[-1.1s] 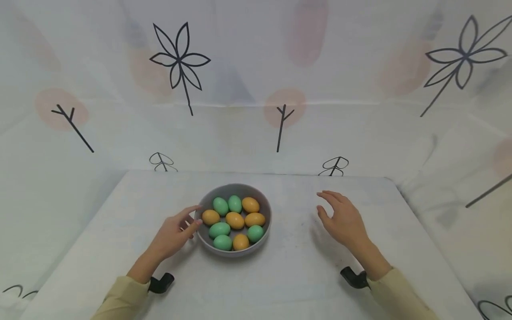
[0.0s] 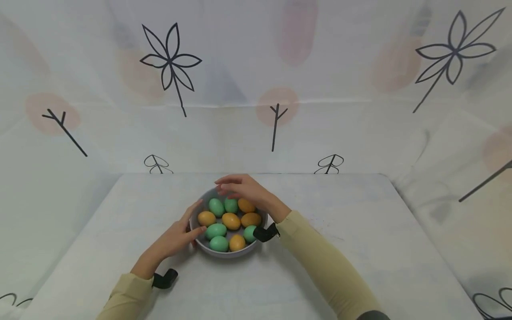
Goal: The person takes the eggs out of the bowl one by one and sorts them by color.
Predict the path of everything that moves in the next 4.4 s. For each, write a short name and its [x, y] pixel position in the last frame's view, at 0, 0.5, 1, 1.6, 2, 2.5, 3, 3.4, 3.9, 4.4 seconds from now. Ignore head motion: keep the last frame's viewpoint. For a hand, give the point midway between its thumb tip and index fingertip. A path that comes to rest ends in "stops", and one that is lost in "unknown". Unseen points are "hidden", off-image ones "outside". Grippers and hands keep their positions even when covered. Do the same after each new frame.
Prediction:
yellow egg: [206, 219] [206, 219] [206, 219] [205, 218] [206, 212] [219, 197] [253, 184] [277, 188] [290, 198] [286, 205]
right hand: [225, 186] [213, 203] [212, 218] [210, 220] [210, 213] [224, 197] [258, 181] [281, 185] [295, 199] [291, 205]

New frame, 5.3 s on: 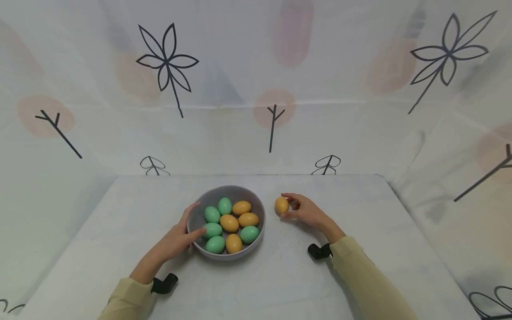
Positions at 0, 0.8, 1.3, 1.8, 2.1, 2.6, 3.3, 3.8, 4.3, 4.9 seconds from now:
right hand: [289, 206] [293, 200] [282, 194] [249, 197] [234, 203] [230, 215] [236, 229] [235, 228] [233, 223] [233, 215]

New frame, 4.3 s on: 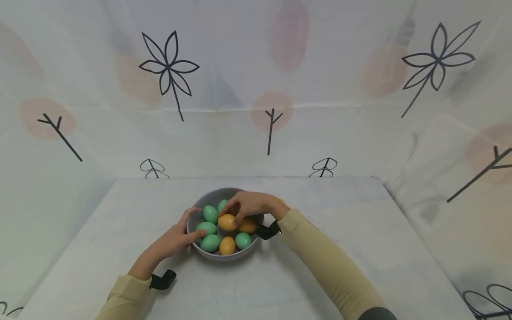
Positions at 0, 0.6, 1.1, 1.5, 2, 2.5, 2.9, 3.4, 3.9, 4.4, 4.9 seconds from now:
yellow egg: [227, 222] [228, 215] [232, 210] [247, 203] [276, 196] [297, 199] [298, 205] stops
right hand: [232, 223] [233, 216] [237, 210] [253, 203] [282, 196] [303, 198] [305, 204] [303, 207] [302, 207] [303, 206] [305, 200]

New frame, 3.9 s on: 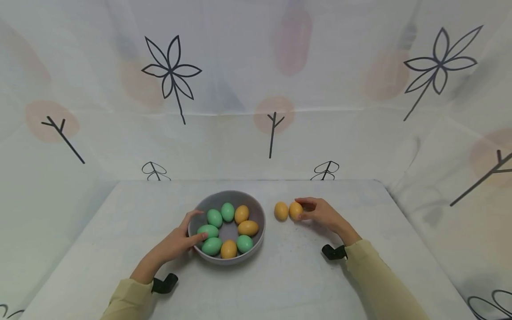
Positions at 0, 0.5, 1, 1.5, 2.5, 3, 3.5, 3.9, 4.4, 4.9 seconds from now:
yellow egg: [242, 214] [242, 214] [242, 214] [242, 214] [242, 214] [242, 214] [238, 219] [236, 224] [233, 221] [233, 216]
right hand: [303, 210] [305, 208] [306, 203] [294, 199] [250, 201] [239, 211] [241, 220] [240, 226] [237, 221] [238, 216]

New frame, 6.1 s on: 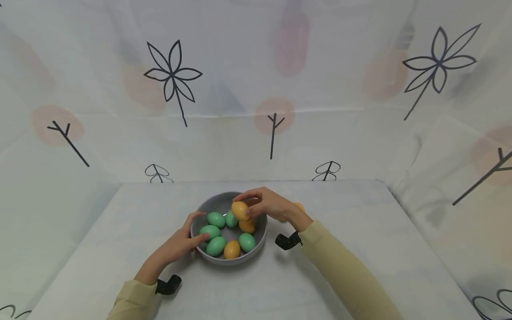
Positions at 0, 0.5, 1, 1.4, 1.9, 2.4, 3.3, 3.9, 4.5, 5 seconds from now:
yellow egg: [240, 211] [255, 207] [280, 199] [297, 200] [316, 201] [314, 207] [310, 210] stops
right hand: [247, 208] [262, 204] [287, 197] [305, 199] [323, 202] [322, 206] [319, 209] [323, 205] [316, 194] [294, 198]

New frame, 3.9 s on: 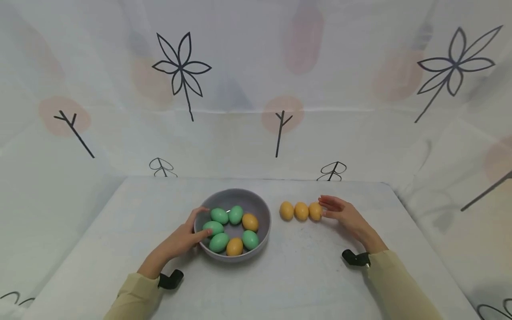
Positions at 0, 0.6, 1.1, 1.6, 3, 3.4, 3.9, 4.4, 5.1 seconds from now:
right hand: [329, 206] [322, 195] [300, 198] [271, 206] [252, 222] [253, 225] [253, 226] [252, 222] [257, 213]

